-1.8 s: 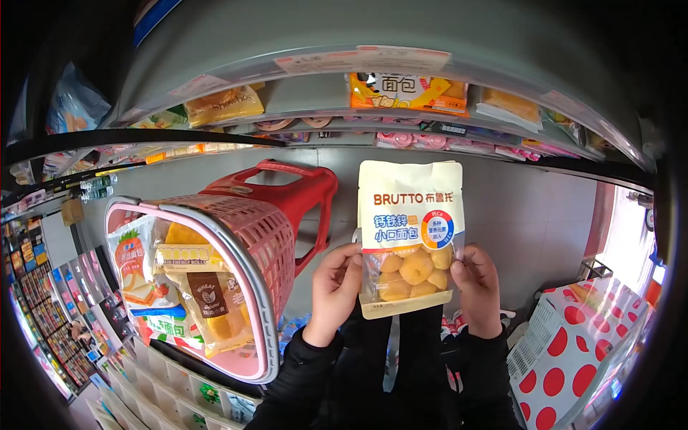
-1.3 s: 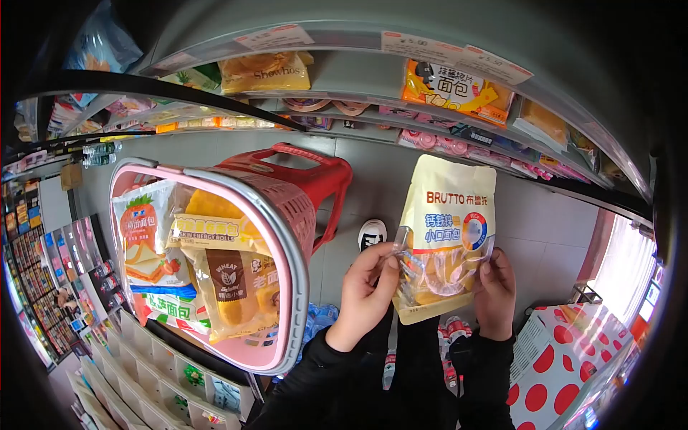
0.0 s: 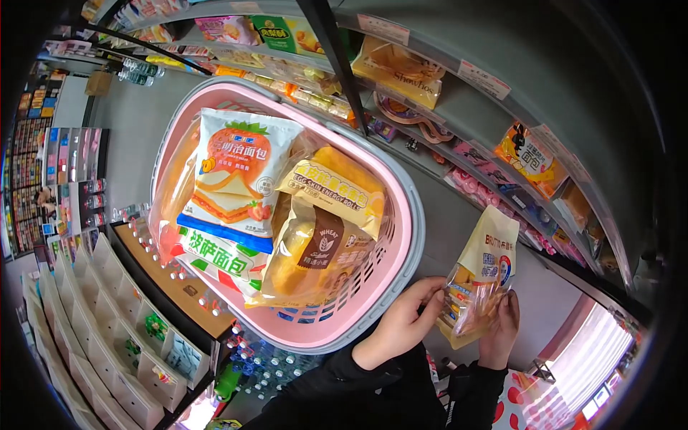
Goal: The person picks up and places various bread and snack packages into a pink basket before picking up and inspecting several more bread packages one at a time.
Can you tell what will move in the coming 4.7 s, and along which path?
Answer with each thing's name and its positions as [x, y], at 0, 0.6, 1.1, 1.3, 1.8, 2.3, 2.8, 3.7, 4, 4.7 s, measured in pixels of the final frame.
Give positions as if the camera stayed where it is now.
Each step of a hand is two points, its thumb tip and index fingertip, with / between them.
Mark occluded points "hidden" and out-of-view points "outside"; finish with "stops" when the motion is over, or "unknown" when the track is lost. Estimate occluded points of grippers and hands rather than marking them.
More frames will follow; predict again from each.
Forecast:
cream BRUTTO mini bread bag: [480, 277] [503, 298] [536, 344] [531, 339] [524, 323] [520, 306] [527, 321] [512, 319] [518, 327] [564, 346]
left hand: [442, 297]/[447, 284] [461, 325]/[466, 309] [500, 364]/[506, 349] [496, 358]/[502, 343] [478, 349]/[486, 331] [469, 347]/[478, 326] [472, 353]/[483, 330] [453, 360]/[463, 337] [462, 366]/[470, 343] [539, 357]/[544, 337]
right hand: [507, 299]/[503, 288] [524, 326]/[520, 316] [545, 367]/[539, 363] [541, 363]/[535, 359] [542, 346]/[536, 341] [543, 331]/[541, 326] [551, 345]/[547, 336] [543, 342]/[538, 328] [543, 346]/[539, 331] [570, 370]/[564, 367]

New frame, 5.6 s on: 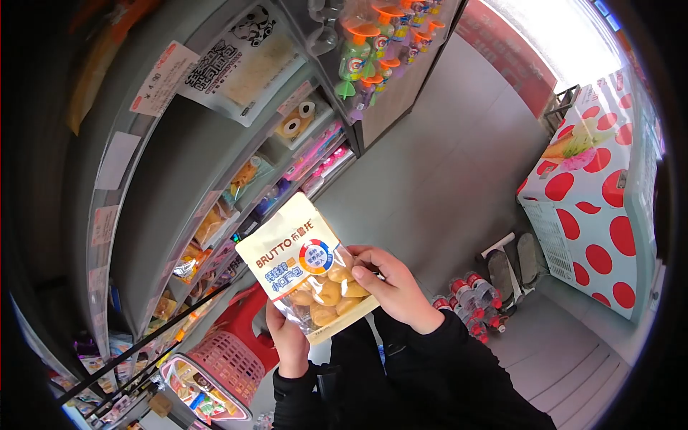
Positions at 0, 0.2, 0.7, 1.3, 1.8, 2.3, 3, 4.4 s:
cream BRUTTO mini bread bag: [306, 268] [302, 275] [252, 333] [220, 348] [196, 359] [201, 358] [201, 362] [224, 346]
left hand: [299, 301]/[288, 285] [296, 311]/[286, 297] [244, 364]/[244, 353] [220, 376]/[219, 371] [205, 378]/[204, 373] [207, 378]/[202, 372] [205, 375]/[203, 370] [218, 366]/[219, 364]
right hand: [355, 270]/[354, 272] [353, 280]/[350, 272] [288, 325]/[288, 320] [237, 334]/[239, 334] unknown

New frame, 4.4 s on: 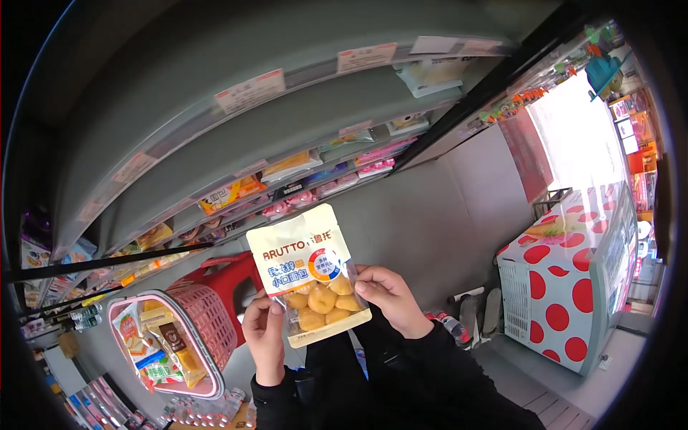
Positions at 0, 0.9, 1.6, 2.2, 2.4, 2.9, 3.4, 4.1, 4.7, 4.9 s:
cream BRUTTO mini bread bag: [308, 275] [402, 236] [423, 238] [418, 248] [402, 254] [314, 292] [237, 316] [188, 316] [202, 311] [216, 308]
left hand: [275, 305]/[275, 304] [362, 262]/[365, 266] [395, 260]/[395, 256] [387, 275]/[388, 273] [372, 285]/[374, 279] [283, 327]/[287, 319] [214, 349]/[216, 341] [172, 348]/[177, 343] [180, 341]/[183, 335] [196, 337]/[199, 332]
right hand: [358, 287]/[354, 288] [445, 254]/[438, 256] [460, 256]/[455, 254] [460, 264]/[455, 264] [445, 270]/[441, 270] [371, 302]/[368, 301] [295, 327]/[294, 324] [235, 322]/[238, 323] [248, 312]/[248, 308] [260, 309]/[259, 307]

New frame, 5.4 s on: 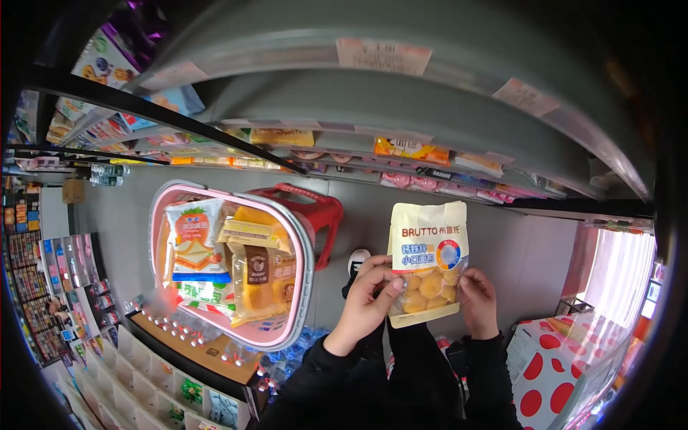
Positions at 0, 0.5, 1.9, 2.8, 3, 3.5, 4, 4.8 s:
cream BRUTTO mini bread bag: [427, 262] [417, 246] [434, 252] [487, 265] [500, 267] [527, 265] [541, 265] [547, 254]
left hand: [401, 284]/[402, 281] [395, 260]/[394, 255] [415, 265]/[415, 261] [469, 271]/[468, 269] [484, 272]/[481, 271] [513, 266]/[509, 267] unknown
right hand: [464, 281]/[461, 280] [444, 261]/[441, 254] [459, 273]/[458, 271] [501, 288]/[498, 289] [511, 290]/[508, 292] [535, 292]/[533, 291] [543, 292]/[540, 291] [551, 281]/[549, 280]

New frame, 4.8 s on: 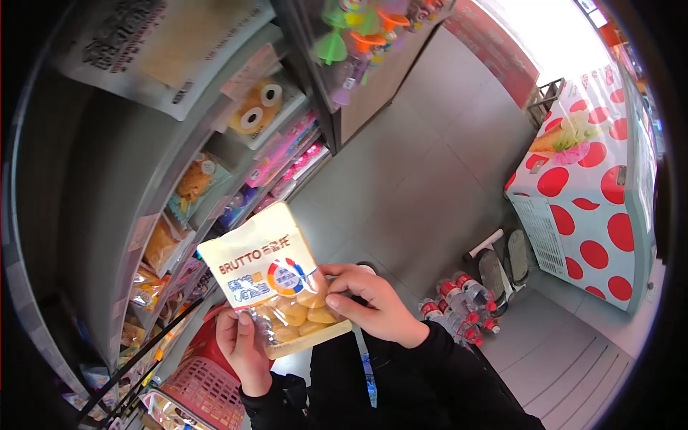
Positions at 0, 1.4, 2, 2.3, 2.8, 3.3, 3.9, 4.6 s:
cream BRUTTO mini bread bag: [275, 281] [275, 241] [274, 277] [291, 293] [301, 277] [306, 265] [266, 251] [171, 106]
white cow-print toast bread pack: [161, 45] [97, 196] [87, 251] [89, 228] [169, 73] [182, 57] [135, 170] [116, 248]
white cow-print toast bread pack: hidden [155, 41] [155, 41] [155, 41] hidden hidden hidden [113, 277]
left hand: [243, 316]/[247, 314] [50, 256]/[40, 244] [54, 310]/[50, 295] [50, 285]/[45, 269] [76, 128]/[83, 119] [85, 93]/[90, 77] [64, 218]/[62, 203] [63, 303]/[58, 281]
right hand: [331, 303]/[330, 301] [335, 280]/[338, 279] [330, 324]/[330, 318] [342, 334]/[342, 327] [357, 320]/[358, 314] [364, 306]/[366, 300] [315, 322]/[318, 318] [135, 53]/[145, 49]

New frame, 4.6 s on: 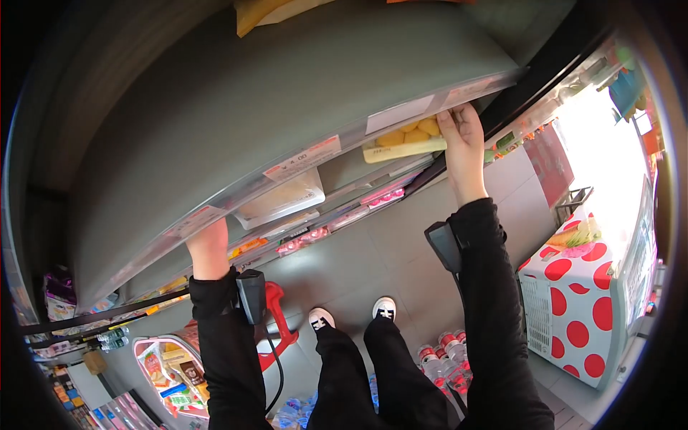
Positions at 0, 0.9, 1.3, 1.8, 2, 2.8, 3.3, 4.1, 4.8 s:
white cow-print toast bread pack: [276, 193] [279, 195] [284, 196] [275, 205] [274, 206] [266, 264] [209, 380] [58, 297] [63, 299]
left hand: [174, 209]/[187, 186] [171, 210]/[188, 188] [189, 204]/[199, 187] [204, 207]/[210, 203] [234, 213]/[230, 210] [234, 288]/[239, 285] [188, 394]/[190, 386] [45, 295]/[45, 289] [48, 307]/[48, 301]
right hand: [441, 111]/[441, 112] [447, 115]/[450, 111] [393, 158]/[421, 126] [294, 190]/[301, 155] [298, 185]/[306, 160] [317, 265]/[314, 258] [254, 400]/[253, 392] [47, 286]/[51, 279] [63, 287]/[63, 274]

